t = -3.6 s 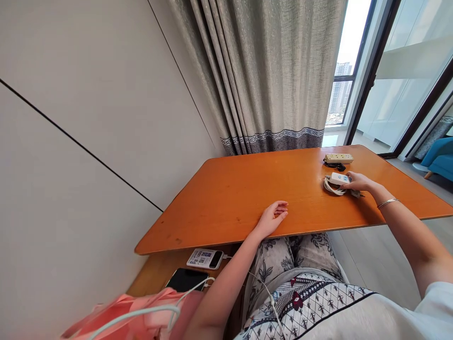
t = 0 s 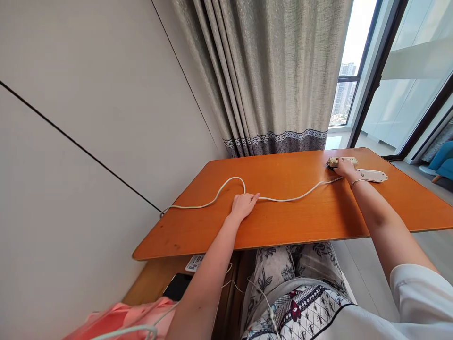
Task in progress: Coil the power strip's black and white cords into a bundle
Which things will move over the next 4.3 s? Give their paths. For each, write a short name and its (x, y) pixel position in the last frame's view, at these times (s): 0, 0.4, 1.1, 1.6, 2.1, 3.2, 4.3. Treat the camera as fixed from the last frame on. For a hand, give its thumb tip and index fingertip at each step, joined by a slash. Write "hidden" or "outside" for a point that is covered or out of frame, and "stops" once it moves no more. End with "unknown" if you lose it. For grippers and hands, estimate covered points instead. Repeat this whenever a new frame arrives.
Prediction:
cream power strip with black cord: (343, 162) (343, 161) (321, 147) (293, 133) (369, 144) (378, 182) (379, 182)
left hand: (259, 194)/(256, 205) (262, 193)/(263, 194) (261, 188)/(261, 186) (288, 174)/(294, 181) (252, 161)/(253, 157) (209, 172)/(209, 162) (277, 192)/(276, 192)
right hand: (334, 168)/(337, 160) (333, 163)/(332, 155) (314, 153)/(319, 146) (297, 132)/(296, 110) (358, 153)/(370, 129) (369, 184)/(361, 177) (286, 199)/(280, 178)

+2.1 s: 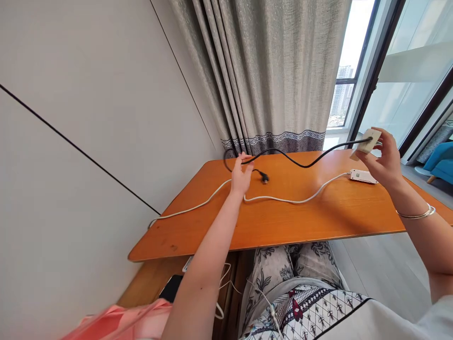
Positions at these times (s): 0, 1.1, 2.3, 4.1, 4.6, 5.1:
white power strip with white cord: (363, 177) (363, 177) (363, 177) (329, 194) (333, 195) (330, 207)
cream power strip with black cord: (367, 144) (376, 181) (377, 181) (343, 197) (340, 198) (329, 214)
left hand: (251, 160)/(252, 157) (207, 172)/(207, 162) (276, 191)/(275, 192) (324, 184)/(317, 167) (329, 186)/(327, 179) (312, 198)/(310, 199)
right hand: (356, 152)/(368, 129) (366, 184)/(359, 177) (285, 198)/(279, 177) unknown

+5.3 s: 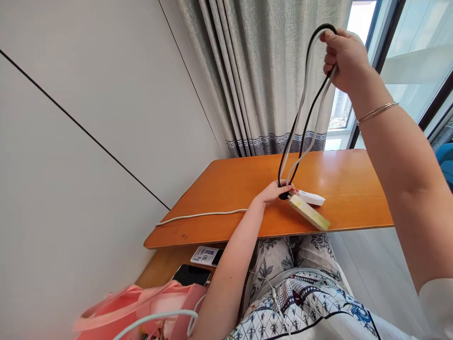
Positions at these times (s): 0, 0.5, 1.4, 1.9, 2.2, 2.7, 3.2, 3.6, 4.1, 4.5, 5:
white power strip with white cord: (311, 198) (283, 197) (276, 190) (288, 195) (287, 197) (289, 196) (289, 195) (288, 193) (292, 192) stops
cream power strip with black cord: (309, 212) (276, 213) (280, 198) (287, 200) (294, 218) (294, 218) (292, 217) (292, 216) (291, 214) (290, 214) (290, 218)
left hand: (293, 187)/(294, 190) (257, 166)/(259, 182) (251, 157)/(254, 174) (274, 162)/(274, 179) (259, 160)/(277, 181) (285, 183)/(280, 189) (281, 179)/(277, 184) (281, 184)/(279, 184) (288, 177)/(274, 169) (292, 180)/(288, 174) (292, 179)/(290, 183)
right hand: (326, 35)/(324, 39) (354, 106)/(353, 111) (335, 178)/(326, 170) (300, 204)/(298, 214) (268, 171)/(268, 176) (279, 142)/(280, 144) (287, 169)/(285, 169) (292, 180)/(298, 182) (292, 174)/(291, 162) (292, 168)/(296, 160) (288, 167)/(291, 162)

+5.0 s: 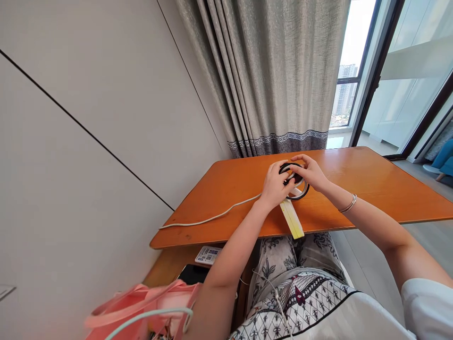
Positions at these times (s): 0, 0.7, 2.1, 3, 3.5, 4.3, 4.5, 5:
white power strip with white cord: (295, 192) (302, 201) (301, 201) (303, 198) (316, 182) (305, 189) (297, 193) (296, 199)
cream power strip with black cord: (292, 217) (300, 223) (293, 212) (295, 213) (308, 192) (311, 211) (308, 212) (305, 216)
left hand: (292, 179)/(291, 183) (288, 175)/(282, 183) (301, 194)/(288, 162) (285, 177)/(280, 166) (220, 193)/(219, 198) unknown
right hand: (288, 167)/(291, 161) (297, 172)/(289, 168) (297, 155)/(296, 164) (305, 141)/(301, 151) (340, 129)/(332, 141) (316, 138)/(313, 151) (303, 142)/(302, 155) (287, 145)/(286, 157)

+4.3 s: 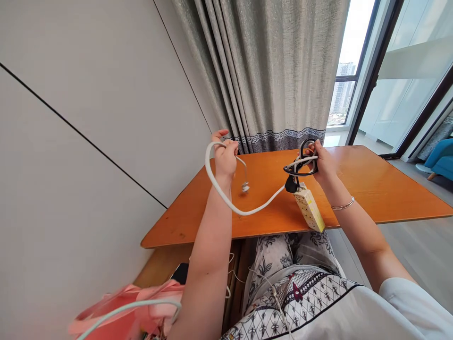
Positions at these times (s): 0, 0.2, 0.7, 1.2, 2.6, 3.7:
white power strip with white cord: (304, 188) (295, 192) (294, 198) (284, 189) (287, 202) (269, 206)
cream power strip with black cord: (309, 210) (307, 211) (304, 215) (287, 210) (306, 207) (284, 199)
right hand: (315, 135)/(312, 149) (303, 139)/(301, 153) (286, 142)/(284, 155) (298, 129)/(294, 146) (307, 132)/(304, 145) (296, 140)/(293, 147)

